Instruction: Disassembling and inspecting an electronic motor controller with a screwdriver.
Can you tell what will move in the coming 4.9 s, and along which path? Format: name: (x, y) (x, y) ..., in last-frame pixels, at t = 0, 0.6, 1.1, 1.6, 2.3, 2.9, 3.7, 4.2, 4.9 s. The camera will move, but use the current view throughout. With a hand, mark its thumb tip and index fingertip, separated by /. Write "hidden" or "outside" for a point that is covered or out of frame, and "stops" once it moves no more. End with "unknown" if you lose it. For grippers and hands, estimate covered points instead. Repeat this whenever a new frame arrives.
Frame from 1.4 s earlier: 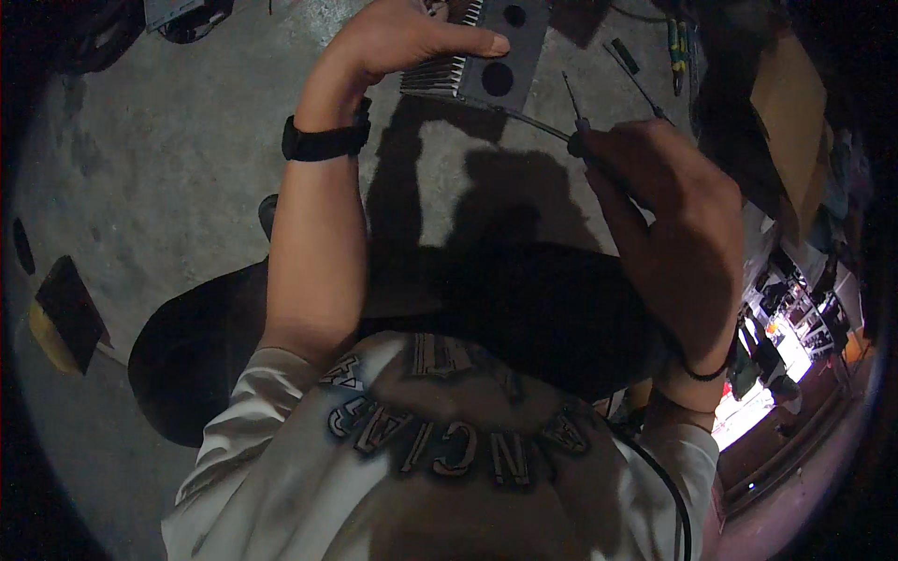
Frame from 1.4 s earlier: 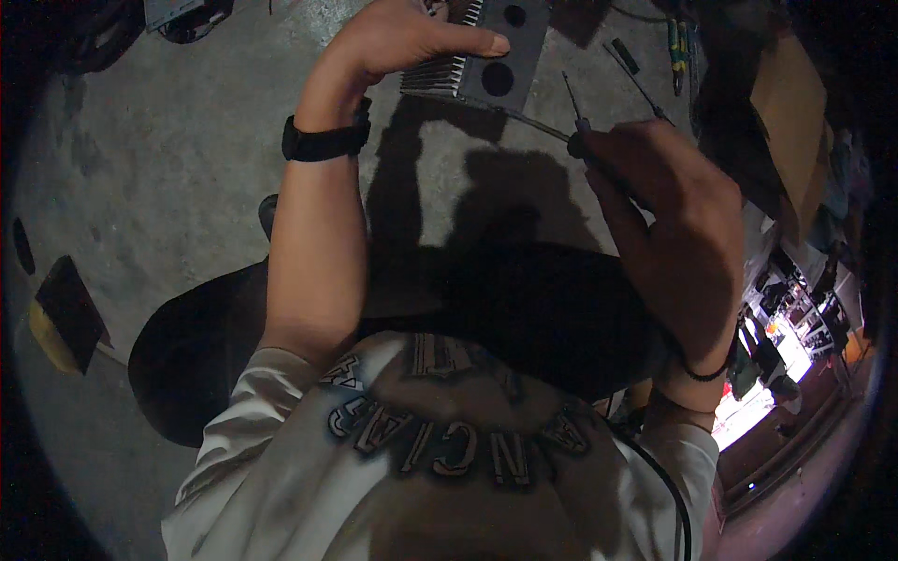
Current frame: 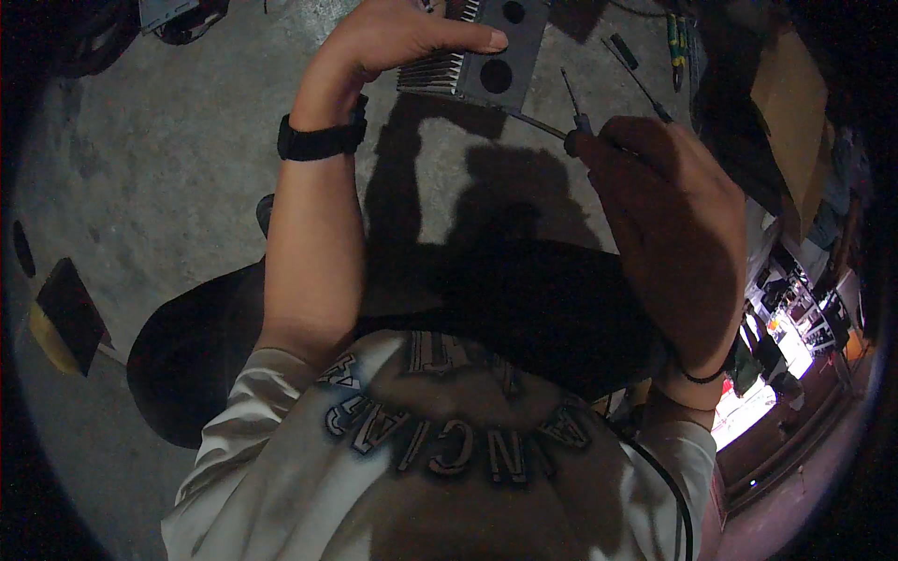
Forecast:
finned metal motor controller with wires: (470, 48) (462, 54) (456, 53) (458, 60) (458, 69) (455, 63) (454, 68) (460, 69) (471, 65)
green-handled screwdriver: (574, 143) (550, 155) (541, 146) (530, 153) (529, 163) (520, 157) (503, 161) (504, 158) (519, 138)
left hand: (504, 46)/outside (493, 50)/outside (506, 45)/outside (485, 56)/outside (487, 71)/(466, 9) (489, 66)/(460, 2) (495, 75)/(480, 9) (496, 68)/(479, 12) (505, 70)/(478, 9)
right hand: (610, 178)/(598, 149) (593, 210)/(567, 174) (580, 206)/(560, 166) (565, 202)/(536, 165) (551, 192)/(544, 171) (552, 188)/(540, 166) (540, 192)/(527, 166) (559, 197)/(530, 157) (548, 162)/(551, 136)

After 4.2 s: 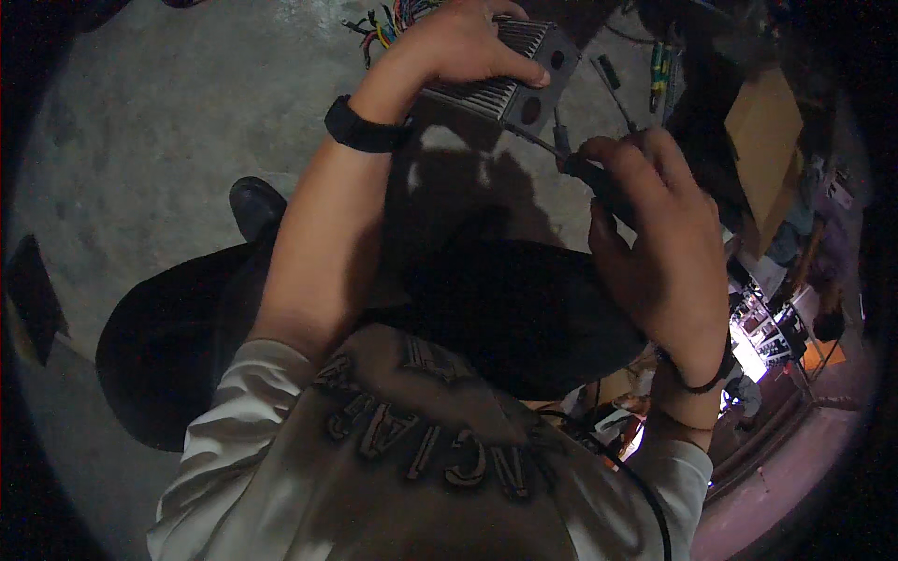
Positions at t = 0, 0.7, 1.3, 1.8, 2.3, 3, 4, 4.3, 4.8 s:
finned metal motor controller with wires: (500, 73) (506, 71) (498, 72) (495, 67) (487, 68) (479, 73) (505, 48) (506, 56) (507, 55)
green-handled screwdriver: (570, 163) (578, 148) (627, 76) (618, 73) (607, 73) (588, 80) (624, 40) (623, 52) (627, 51)
left hand: (538, 79)/(524, 24) (541, 82)/(519, 20) (527, 77)/(507, 24) (527, 74)/(510, 22) (504, 83)/(497, 20) (518, 62)/(493, 16) (553, 42)/(517, 0) stops
right hand: (609, 202)/(596, 166) (600, 172)/(604, 151) (647, 104)/(655, 86) (638, 95)/(641, 78) (624, 94)/(630, 75) (604, 112)/(611, 88) (641, 76)/(647, 51) (640, 86)/(647, 62) (643, 87)/(650, 62)

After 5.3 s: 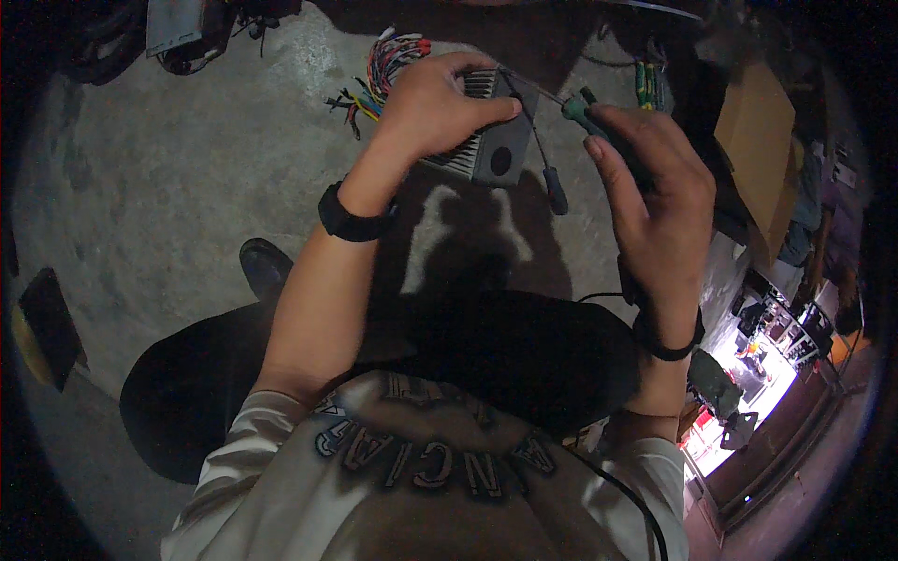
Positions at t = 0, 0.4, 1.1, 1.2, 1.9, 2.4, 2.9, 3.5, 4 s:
green-handled screwdriver: (575, 108) (572, 118) (577, 114) (577, 112) (572, 124) (571, 125) (578, 115) (573, 125) (599, 142)
left hand: (514, 110)/(481, 68) (515, 115)/(482, 73) (517, 116)/(477, 69) (518, 115)/(477, 69) (523, 116)/(485, 68) (527, 120)/(497, 76) (521, 114)/(492, 75) (524, 112)/(497, 69) (534, 125)/(502, 80)
right hand: (601, 146)/(603, 114) (597, 152)/(603, 124) (602, 148)/(608, 119) (603, 146)/(609, 117) (593, 172)/(587, 130) (592, 172)/(585, 133) (592, 140)/(597, 127) (576, 156)/(588, 134) (598, 164)/(607, 145)

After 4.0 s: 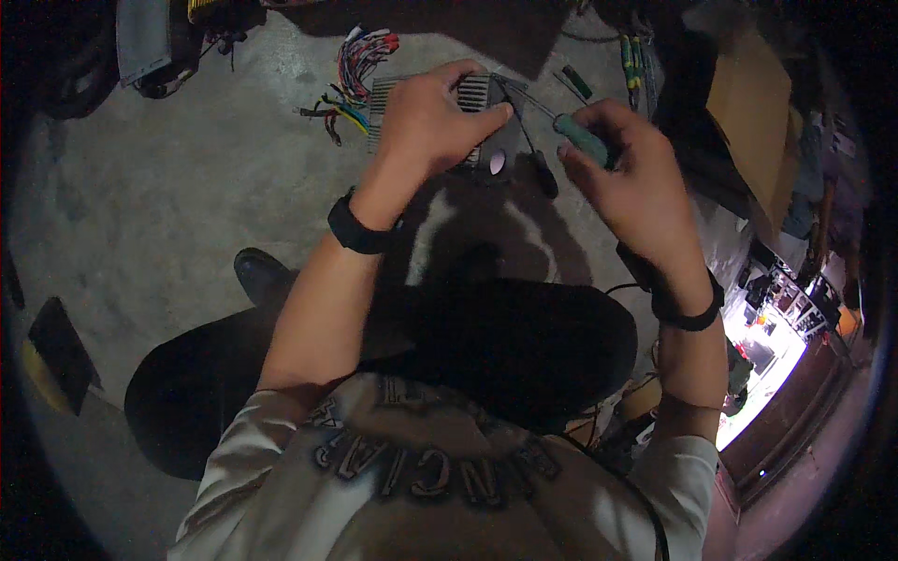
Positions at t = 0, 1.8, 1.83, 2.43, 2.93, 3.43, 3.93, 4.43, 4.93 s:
finned metal motor controller with wires: (452, 123) (404, 114) (398, 112) (354, 111) (320, 129) (310, 136) (422, 109) (417, 108) (404, 123)
green-handled screwdriver: (565, 126) (558, 141) (557, 142) (556, 147) stops
left hand: (506, 112)/(472, 69) (417, 82)/(392, 48) (411, 81)/(386, 48) (333, 83)/(304, 59) (267, 90)/(261, 96) (225, 80)/(232, 111) (329, 96)/(340, 97) (329, 109)/(342, 108) (339, 87)/(320, 70)
right hand: (571, 147)/(581, 126) (556, 147)/(560, 140) (557, 147)/(561, 139) (450, 91)/(448, 79) (374, 96)/(382, 111) (368, 93)/(359, 107) (476, 87)/(493, 78) (469, 96)/(495, 73) (416, 107)/(420, 76)

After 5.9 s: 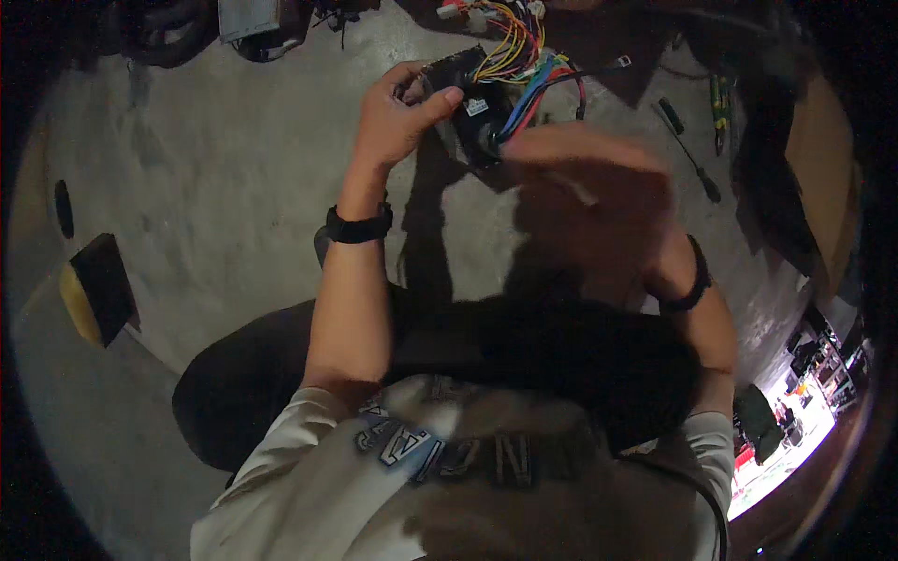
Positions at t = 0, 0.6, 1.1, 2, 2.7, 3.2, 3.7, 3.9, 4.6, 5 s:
finned metal motor controller with wires: (469, 109) (445, 121) (436, 123) (449, 122) (459, 134) (455, 134) (463, 132) (460, 132) stops
green-handled screwdriver: (644, 175) (644, 175) (656, 185) (656, 180) (421, 356) (282, 243) (229, 293) (238, 293) (261, 291) (276, 283)
left hand: (458, 95)/(440, 76) (411, 97)/(400, 78) (375, 73)/(389, 70) (386, 56)/(397, 56) (414, 65)/(425, 64) (419, 65)/(426, 69) (433, 71)/(432, 68) (430, 67)/(438, 69) (438, 65)/(439, 66) (437, 71)/(430, 73)
right hand: (527, 185)/(510, 148) (635, 177)/(648, 171) (640, 178)/(654, 170) (655, 185)/(664, 173) (631, 325)/(625, 286) (620, 284)/(614, 234) (591, 259)/(592, 220) (594, 253)/(596, 210) (599, 252)/(598, 214) (599, 248)/(594, 212)

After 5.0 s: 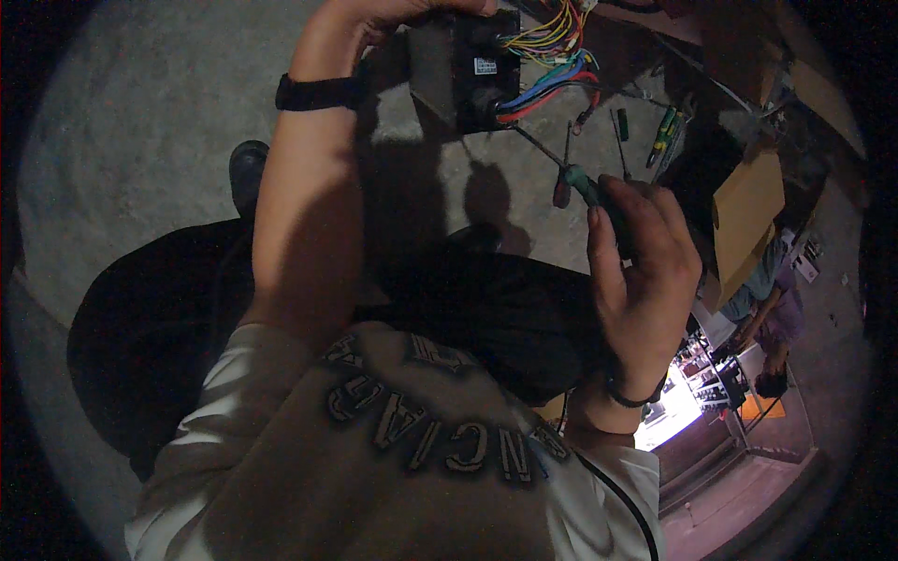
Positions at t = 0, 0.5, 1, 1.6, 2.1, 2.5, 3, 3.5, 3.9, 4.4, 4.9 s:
finned metal motor controller with wires: (467, 72) (472, 73) (474, 74) (474, 78) (478, 75) (479, 70) (484, 69) (485, 67) (477, 64) (464, 61) (448, 54)
green-handled screwdriver: (575, 177) (571, 177) (569, 179) (569, 169) (561, 172) (562, 168) (569, 163) (569, 159) (567, 152) (564, 156) (584, 162)
left hand: (485, 9)/(469, 6) (487, 14)/(472, 10) (492, 15)/(471, 12) (488, 22)/(471, 19) (494, 19)/(481, 17) (493, 11)/(482, 16) (499, 13)/(488, 15) (501, 15)/(491, 16) (488, 8)/(484, 9) (474, 6)/(467, 8) outside
right hand: (602, 217)/(608, 189) (593, 228)/(596, 186) (581, 217)/(578, 174) (581, 190)/(588, 177) (570, 220)/(570, 183) (573, 198)/(574, 180) (583, 207)/(582, 176) (579, 176)/(583, 168) (580, 178)/(574, 158) (579, 171)/(582, 159) (583, 165)/(591, 161)

